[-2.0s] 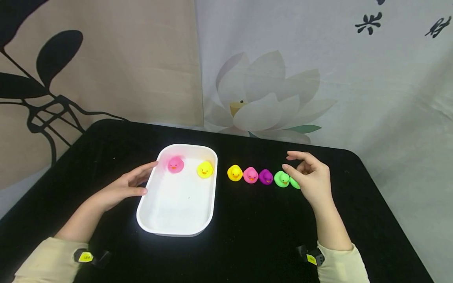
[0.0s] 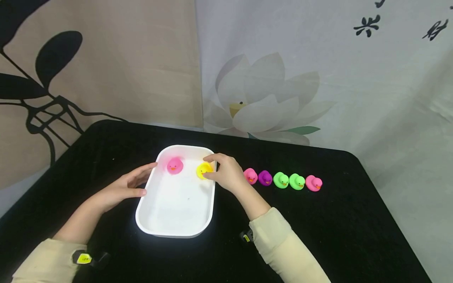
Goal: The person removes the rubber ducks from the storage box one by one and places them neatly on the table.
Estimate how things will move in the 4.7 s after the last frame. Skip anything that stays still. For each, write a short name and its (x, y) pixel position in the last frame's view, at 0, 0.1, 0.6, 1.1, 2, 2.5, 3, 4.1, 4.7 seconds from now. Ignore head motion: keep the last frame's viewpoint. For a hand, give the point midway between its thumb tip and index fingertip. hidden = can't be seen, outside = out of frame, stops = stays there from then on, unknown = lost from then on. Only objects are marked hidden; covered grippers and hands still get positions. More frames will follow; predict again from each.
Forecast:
yellow rubber duck: (204, 171) (204, 171) (204, 171) (204, 170) (204, 169) (208, 163) (215, 161) (260, 161) (288, 158)
right hand: (200, 167) (200, 167) (199, 167) (197, 168) (198, 166) (203, 161) (212, 159) (258, 161) (286, 157)

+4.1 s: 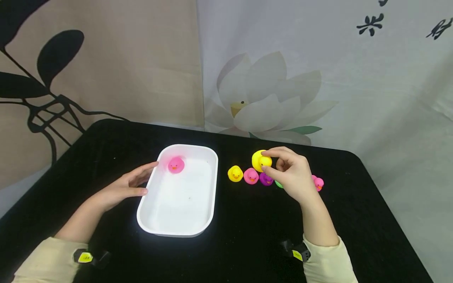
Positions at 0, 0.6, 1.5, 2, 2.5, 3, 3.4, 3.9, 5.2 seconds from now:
yellow rubber duck: (261, 161) (289, 158) (325, 159) (334, 163) (339, 170) (336, 176) (334, 181) (332, 186) (331, 187)
right hand: (259, 161) (287, 157) (324, 157) (334, 161) (337, 167) (334, 172) (332, 176) (330, 180) (331, 167)

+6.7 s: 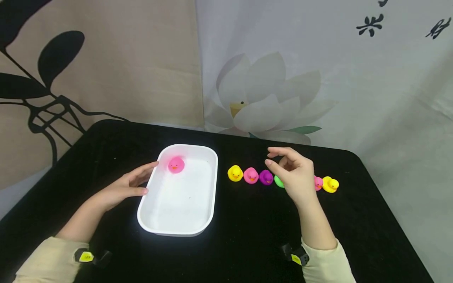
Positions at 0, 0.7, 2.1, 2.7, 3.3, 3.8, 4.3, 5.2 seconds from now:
pink rubber duck: (176, 164) (176, 164) (176, 164) (176, 165) (176, 165) (177, 165) (178, 165) (187, 162)
right hand: (264, 156) (214, 170) (175, 163) (172, 162) (171, 163) (171, 164) (171, 163) (180, 161)

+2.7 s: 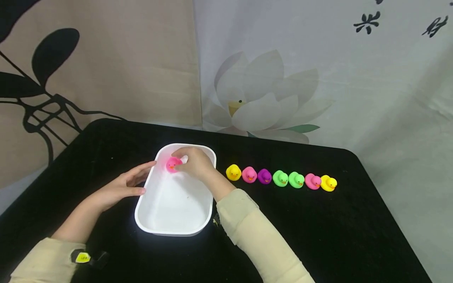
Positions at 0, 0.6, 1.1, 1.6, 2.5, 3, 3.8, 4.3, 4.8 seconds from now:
pink rubber duck: (173, 164) (174, 165) (175, 165) (176, 164) (184, 161) (198, 161) (235, 159) (256, 152) (281, 148)
right hand: (169, 161) (168, 162) (169, 163) (168, 163) (177, 160) (191, 160) (230, 158) (253, 153) (280, 147)

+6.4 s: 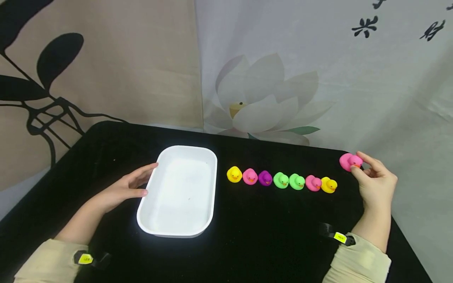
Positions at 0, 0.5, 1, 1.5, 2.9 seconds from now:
pink rubber duck: (350, 162) (356, 169) (354, 175) (351, 180) (344, 187)
right hand: (350, 159) (355, 166) (353, 171) (350, 176) (342, 182)

